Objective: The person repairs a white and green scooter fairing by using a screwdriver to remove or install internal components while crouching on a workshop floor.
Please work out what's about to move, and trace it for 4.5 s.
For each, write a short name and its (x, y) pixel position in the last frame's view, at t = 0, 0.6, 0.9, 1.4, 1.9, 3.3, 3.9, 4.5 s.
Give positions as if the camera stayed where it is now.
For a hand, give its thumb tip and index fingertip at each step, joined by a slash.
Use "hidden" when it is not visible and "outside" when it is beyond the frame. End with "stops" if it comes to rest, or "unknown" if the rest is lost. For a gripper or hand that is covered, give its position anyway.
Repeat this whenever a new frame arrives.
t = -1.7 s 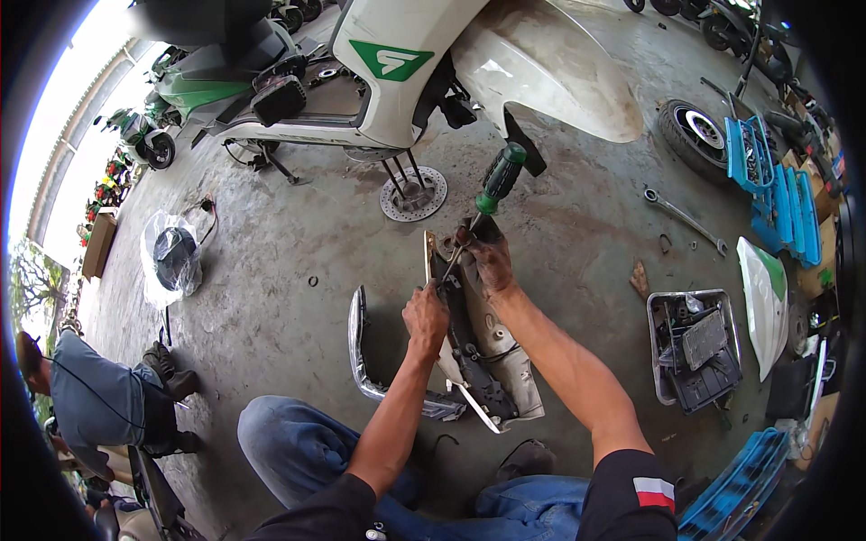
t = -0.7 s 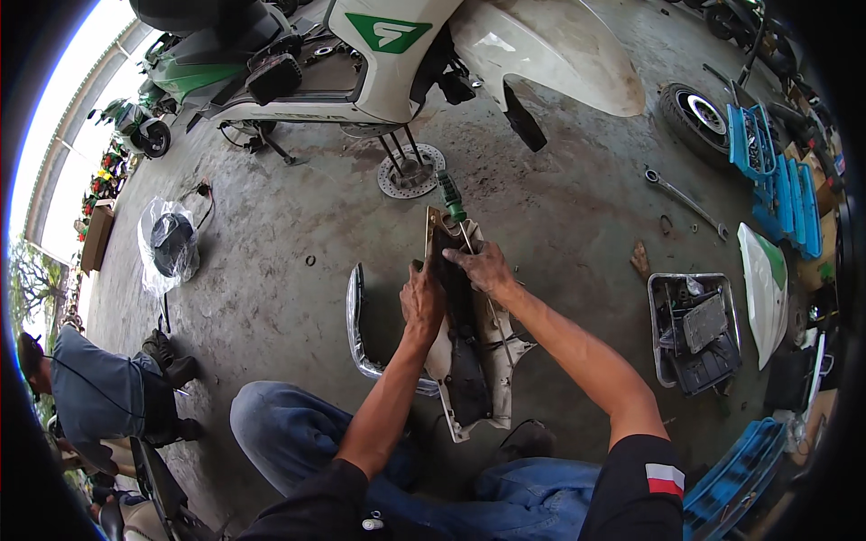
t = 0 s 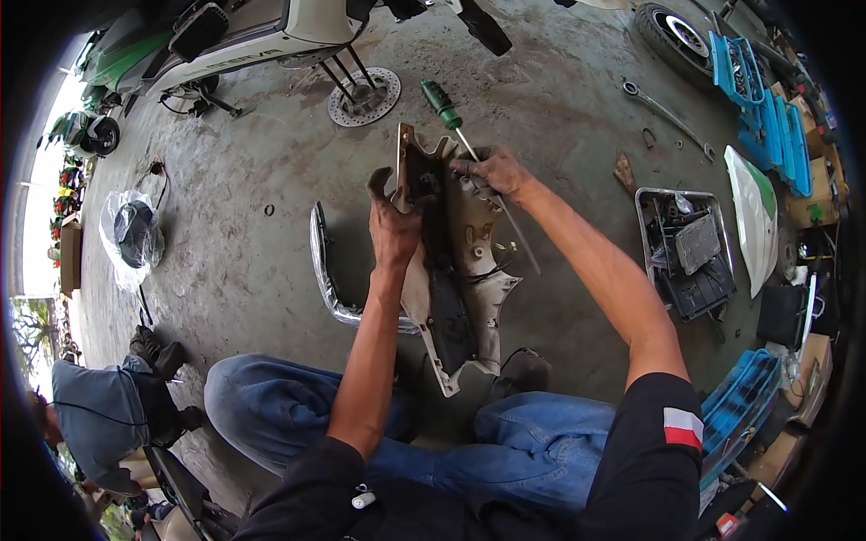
green-handled long screwdriver: (470, 151) (519, 176) (523, 131) (421, 77) (471, 73) (484, 70) (449, 63) (485, 87)
white scooter fairing with black inner housing: (451, 264) (446, 272) (465, 250) (445, 278) stops
left hand: (425, 200)/(384, 172) (398, 210)/(361, 176) (405, 183)/(397, 161) (391, 202)/(389, 180) (392, 194)/(387, 178) stops
right hand: (453, 165)/(462, 176) (501, 178)/(511, 187) (513, 142)/(523, 141) (413, 55)/(401, 77) outside/(472, 28) outside/(498, 31) (456, 5)/outside outside/(533, 4)

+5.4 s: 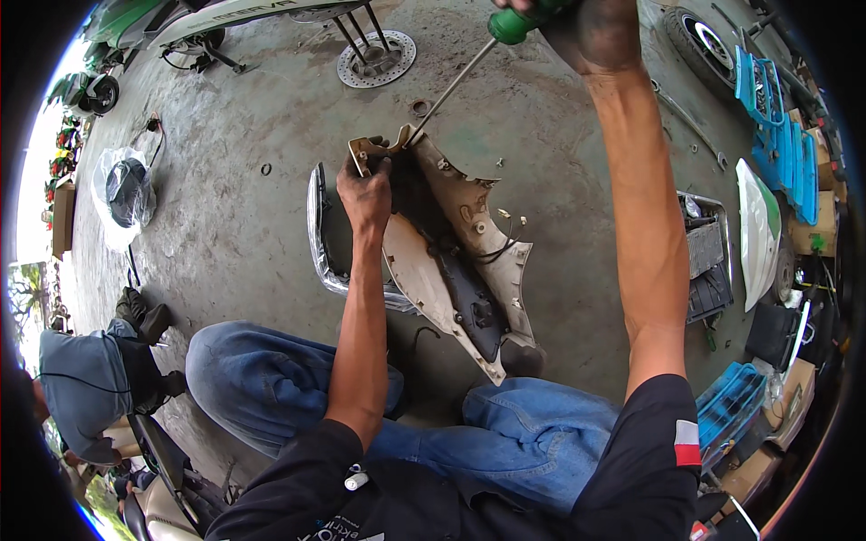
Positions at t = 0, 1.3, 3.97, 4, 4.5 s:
green-handled long screwdriver: (492, 41) (436, 39) (493, 37) (476, 39) (449, 17)

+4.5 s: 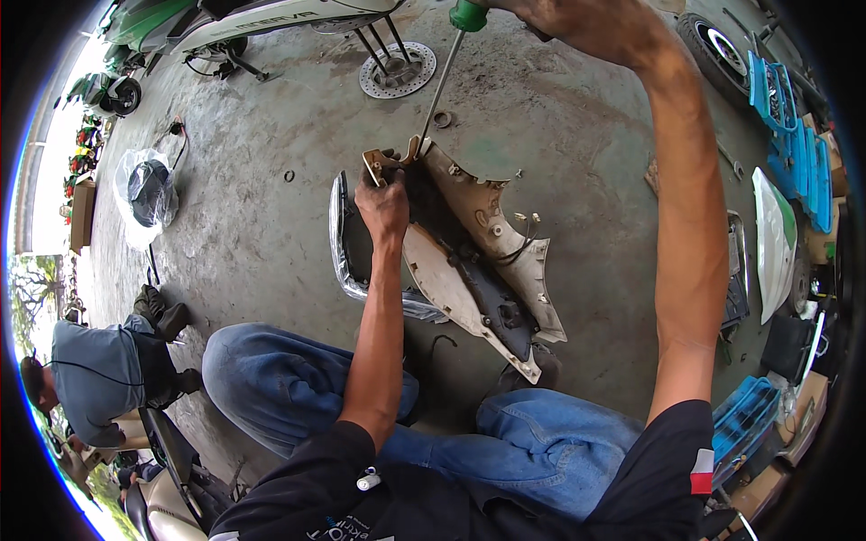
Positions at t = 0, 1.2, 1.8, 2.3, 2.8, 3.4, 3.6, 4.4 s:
green-handled long screwdriver: (460, 34) (464, 41) (477, 34) (409, 127) (426, 119) (517, 157) (531, 209) (414, 176)
white scooter fairing with black inner housing: (467, 257) (471, 254) (473, 247) (469, 255) (469, 254) (459, 257) (451, 260) (513, 264)
left hand: (397, 173)/(389, 161) (402, 165)/(393, 153) (409, 163)/(398, 151) (414, 163)/(403, 150) (403, 165)/(394, 157) (377, 177)/(368, 167) (363, 187)/(354, 179) (399, 195)/(413, 195)
right hand: (466, 13)/outside (445, 59)/(445, 58) (463, 51)/(441, 61) (433, 167)/(431, 151) (457, 156)/(465, 141) (518, 194)/(537, 186) (508, 239)/(543, 243) (478, 206)/(453, 181)

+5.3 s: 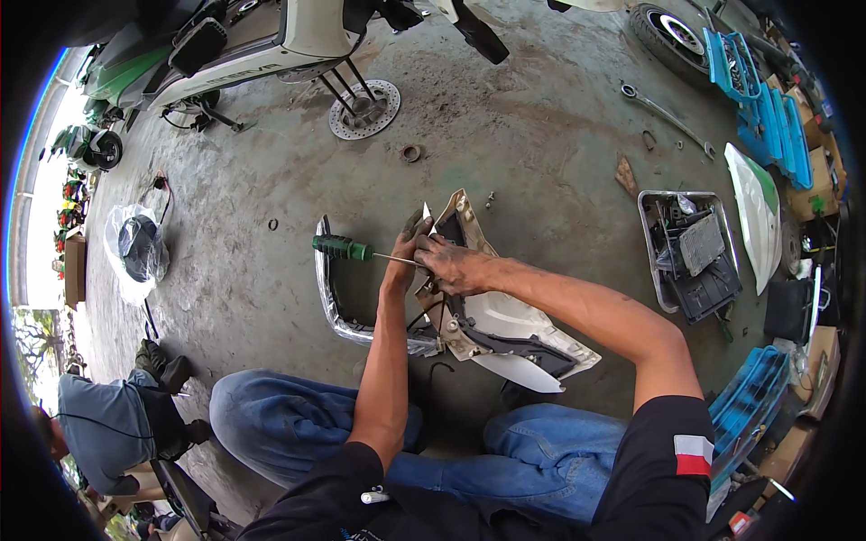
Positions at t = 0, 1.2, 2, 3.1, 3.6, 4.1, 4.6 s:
green-handled long screwdriver: (384, 256) (504, 140) (477, 143) (478, 130) (471, 155) (462, 151) (451, 156)
left hand: (425, 233)/(426, 216) (411, 250)/(419, 234) (409, 249)/(416, 237) stops
right hand: (439, 282)/(418, 264) (499, 89)/(499, 114) (461, 107)/(473, 131) (467, 65)/(467, 70) (453, 72)/(435, 74) (430, 70)/(427, 75) (420, 97)/(442, 76)

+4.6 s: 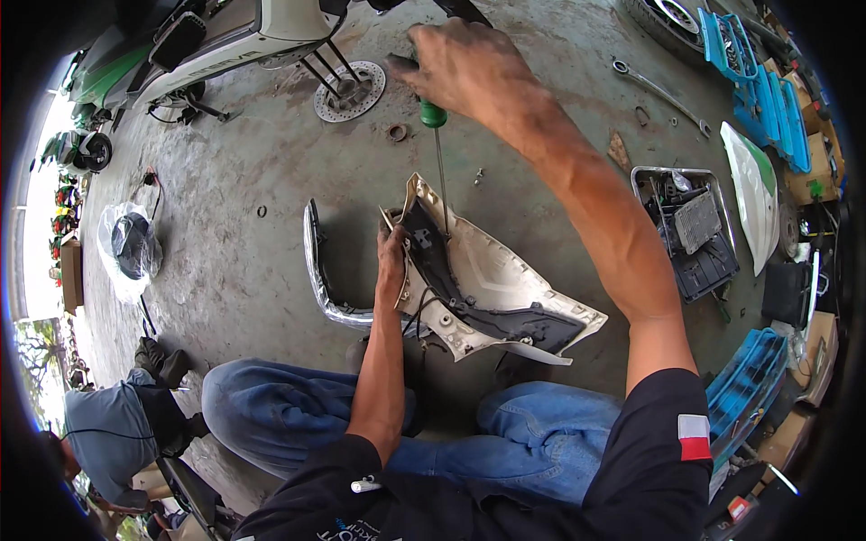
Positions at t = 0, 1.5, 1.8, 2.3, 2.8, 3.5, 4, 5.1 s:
green-handled long screwdriver: (437, 133) (483, 127) (477, 131) (482, 130) (464, 121) (419, 121) (432, 117) (467, 115)
white scooter fairing with black inner housing: (474, 284) (475, 281) (473, 283) (464, 283) (463, 283) (432, 271) (448, 278) (484, 269)
left hand: (398, 226)/(403, 214) (398, 229)/(401, 217) (400, 230)/(403, 218) (379, 220)/(389, 225) (376, 225)/(385, 218) (373, 217)/(388, 212) (384, 222)/(391, 219) (416, 221)/(403, 217)
right hand: (402, 73)/(426, 52) (481, 89)/(480, 37) (481, 96)/(493, 63) (469, 92)/(480, 62) (437, 93)/(434, 57) (422, 148)/(417, 149) (431, 148)/(433, 148) (457, 150)/(449, 147)

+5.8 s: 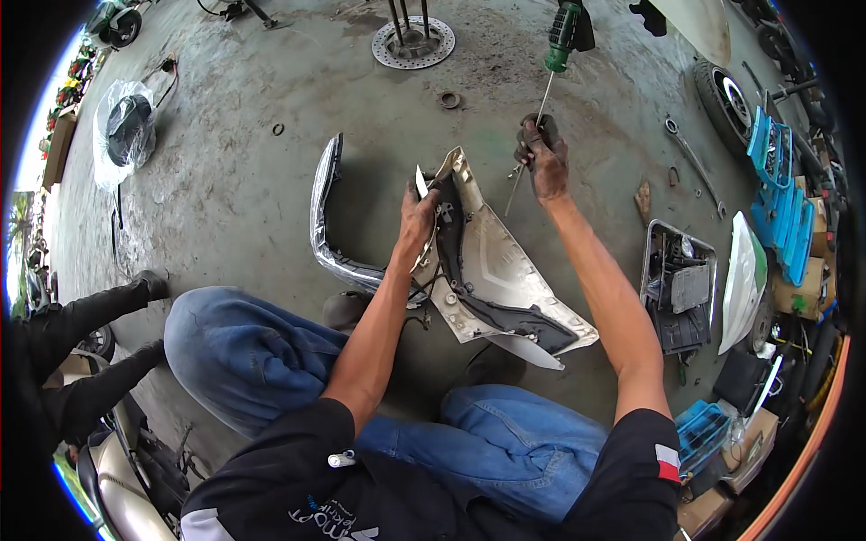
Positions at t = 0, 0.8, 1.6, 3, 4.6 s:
green-handled long screwdriver: (549, 84) (454, 196) (531, 129) (537, 103) (474, 104)
left hand: (434, 191)/(430, 180) (431, 193)/(434, 184) (429, 194)/(438, 181) (424, 168)/(453, 172) (435, 159)/(448, 159)
right hand: (529, 126)/(519, 127) (481, 215)/(481, 210) (495, 64)/(496, 66) (637, 14)/(579, 5) outside

